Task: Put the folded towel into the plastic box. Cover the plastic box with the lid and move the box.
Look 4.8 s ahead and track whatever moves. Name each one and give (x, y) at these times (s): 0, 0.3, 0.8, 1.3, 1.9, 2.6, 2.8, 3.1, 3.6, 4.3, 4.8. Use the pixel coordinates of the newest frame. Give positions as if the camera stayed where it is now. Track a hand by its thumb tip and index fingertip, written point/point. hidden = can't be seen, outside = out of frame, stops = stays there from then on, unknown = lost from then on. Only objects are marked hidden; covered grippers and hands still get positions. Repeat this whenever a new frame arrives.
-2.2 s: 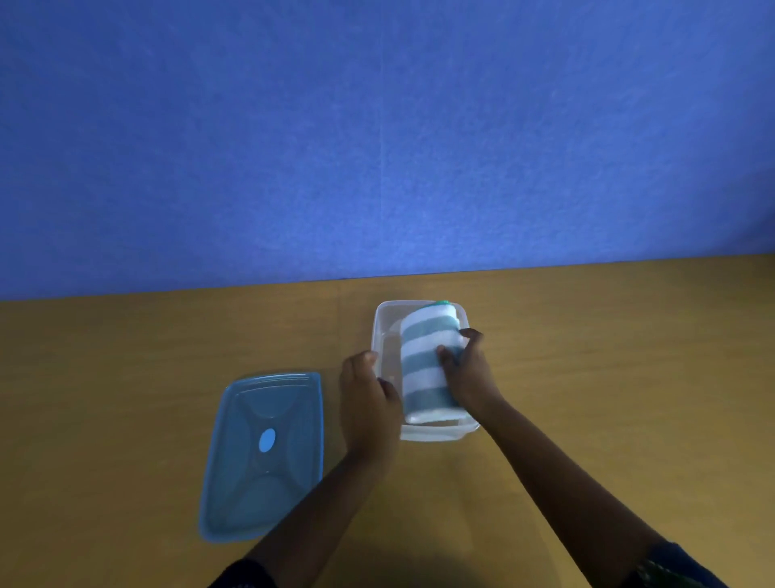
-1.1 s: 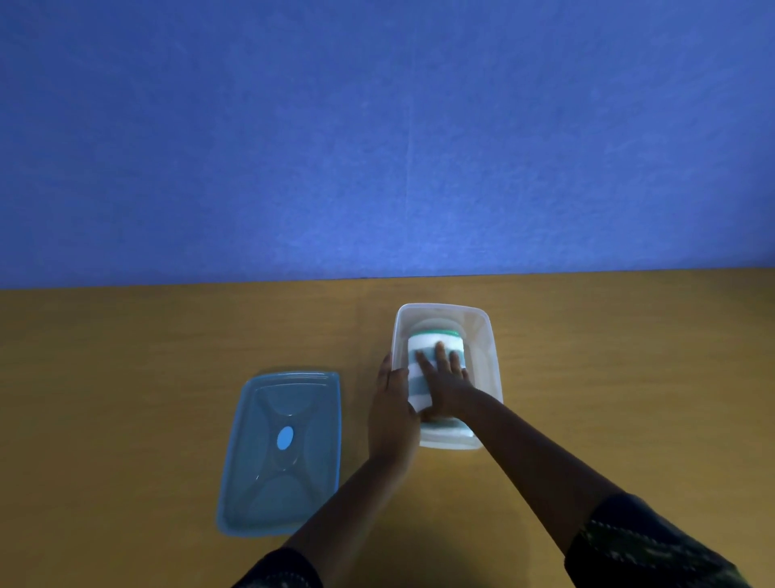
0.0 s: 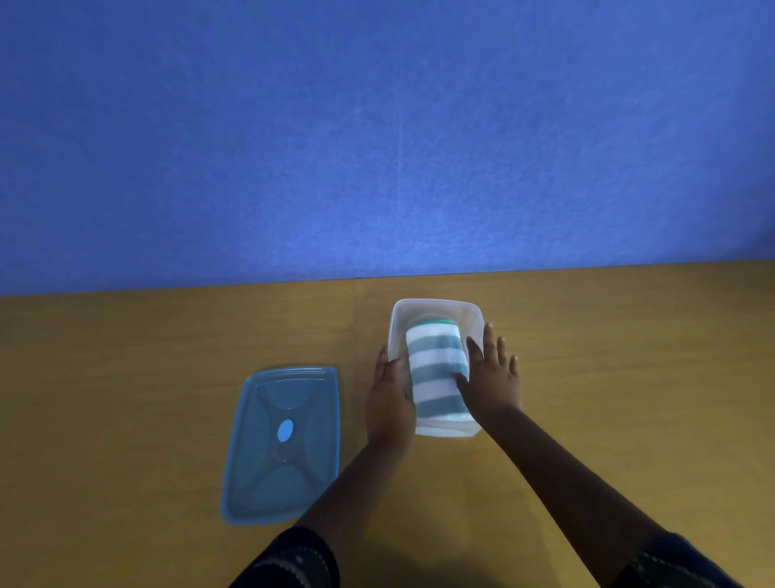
translucent blue lid: (283, 439) (283, 439) (281, 439) (294, 401) (347, 298) (412, 314) (431, 318) (453, 335) (447, 357) stops
left hand: (403, 379)/(399, 350) (413, 370)/(388, 340) (350, 414)/(326, 391) (343, 391)/(338, 361) (365, 315)/(363, 279) (361, 290)/(369, 274) (367, 322)/(376, 318) (372, 387)/(377, 390) (393, 372)/(389, 385) (405, 376)/(394, 388) (408, 378)/(398, 396)
right hand: (455, 368)/(470, 330) (453, 368)/(464, 343) (451, 369)/(463, 349) (452, 369)/(463, 350) (453, 370)/(462, 350) (458, 315)/(456, 320) (484, 321)/(472, 328) (507, 329)/(503, 331) (501, 350)/(499, 351) (501, 361)/(509, 366) (499, 360)/(507, 365)

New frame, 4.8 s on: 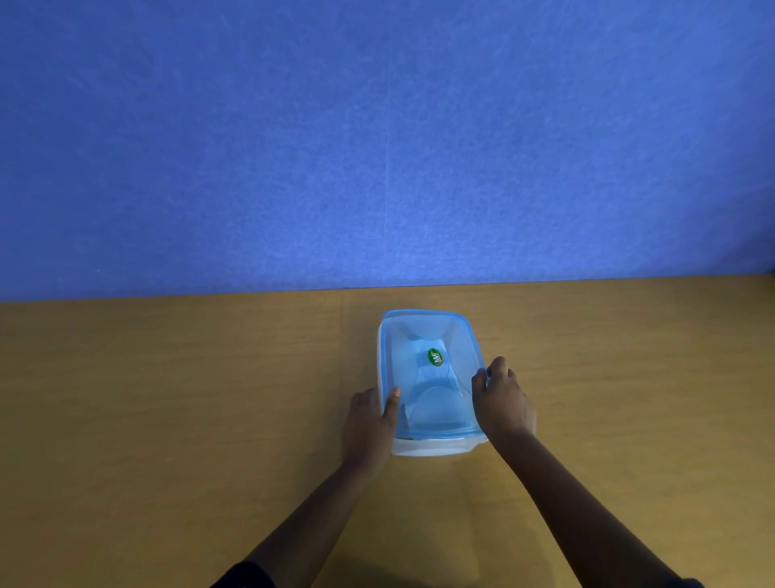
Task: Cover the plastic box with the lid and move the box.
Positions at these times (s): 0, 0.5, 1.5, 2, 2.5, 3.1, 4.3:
translucent blue lid: (432, 371) (438, 371) (433, 373) (430, 370) (428, 355) (435, 369) (434, 388)
left hand: (393, 387)/(383, 405) (401, 392)/(381, 382) (390, 397)/(388, 395) (394, 397)/(388, 391) (392, 388)/(390, 395) (403, 393)/(387, 395) (393, 419)/(386, 426)
right hand: (482, 369)/(490, 375) (490, 368)/(494, 383) (485, 372)/(489, 387) (483, 360)/(489, 379) (483, 331)/(486, 336) (488, 358)/(483, 356) (488, 378)/(492, 396)

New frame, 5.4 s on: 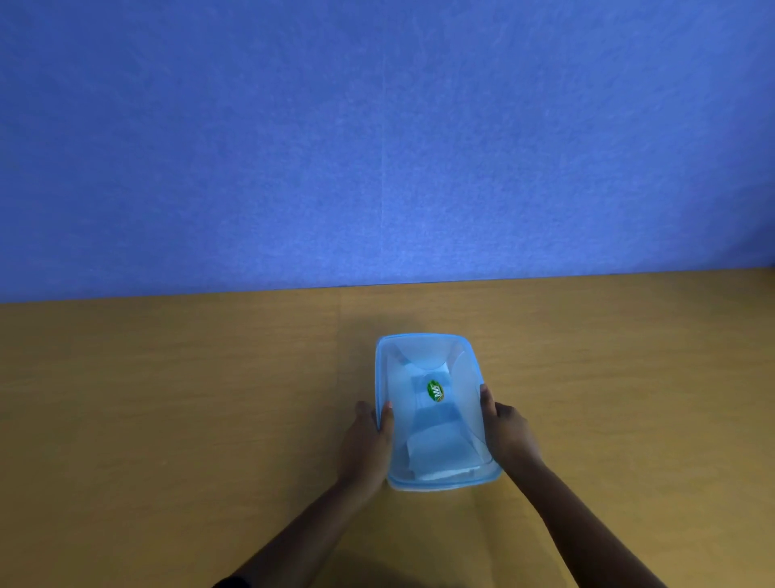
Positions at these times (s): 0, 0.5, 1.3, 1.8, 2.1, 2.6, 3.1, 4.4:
folded striped towel: (437, 424) (433, 429) (433, 455) (432, 456) (435, 453) (433, 453) (432, 453) (433, 466)
translucent blue lid: (434, 406) (431, 410) (430, 435) (431, 437) (433, 435) (431, 435) (430, 436) (431, 448)
clear plastic box: (435, 415) (432, 419) (431, 443) (432, 445) (434, 443) (432, 442) (431, 444) (432, 456)
left hand: (386, 399)/(377, 419) (382, 379)/(375, 395) (375, 359)/(361, 382) (374, 362)/(372, 387) (374, 361)/(373, 384) (371, 361)/(371, 380) (368, 362)/(371, 381) (371, 354)/(368, 381)
right hand: (482, 387)/(477, 430) (481, 387)/(479, 418) (466, 365)/(462, 388) (464, 364)/(457, 398) (462, 355)/(463, 381) (449, 342)/(453, 375) (448, 343)/(459, 377) (452, 360)/(460, 393)

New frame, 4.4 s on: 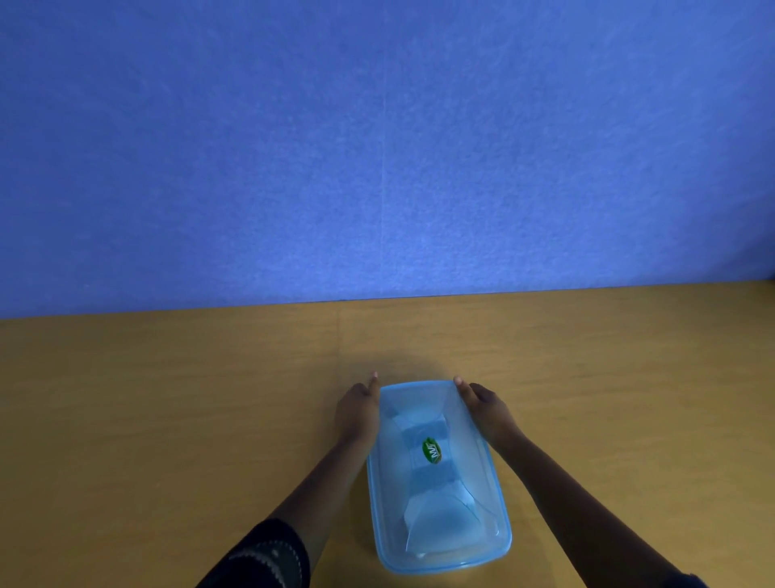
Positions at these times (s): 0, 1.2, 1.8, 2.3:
folded striped towel: (436, 487) (414, 415) (316, 373) (283, 350)
translucent blue lid: (434, 468) (418, 400) (317, 356) (277, 334)
clear plastic box: (435, 476) (416, 413) (316, 372) (279, 349)
left hand: (372, 371)/(368, 399) (344, 440)/(357, 432) (270, 390)/(275, 391) (239, 370)/(241, 375)
right hand: (454, 377)/(461, 411) (458, 405)/(455, 427) (380, 405)/(390, 391) (405, 422)/(396, 424)

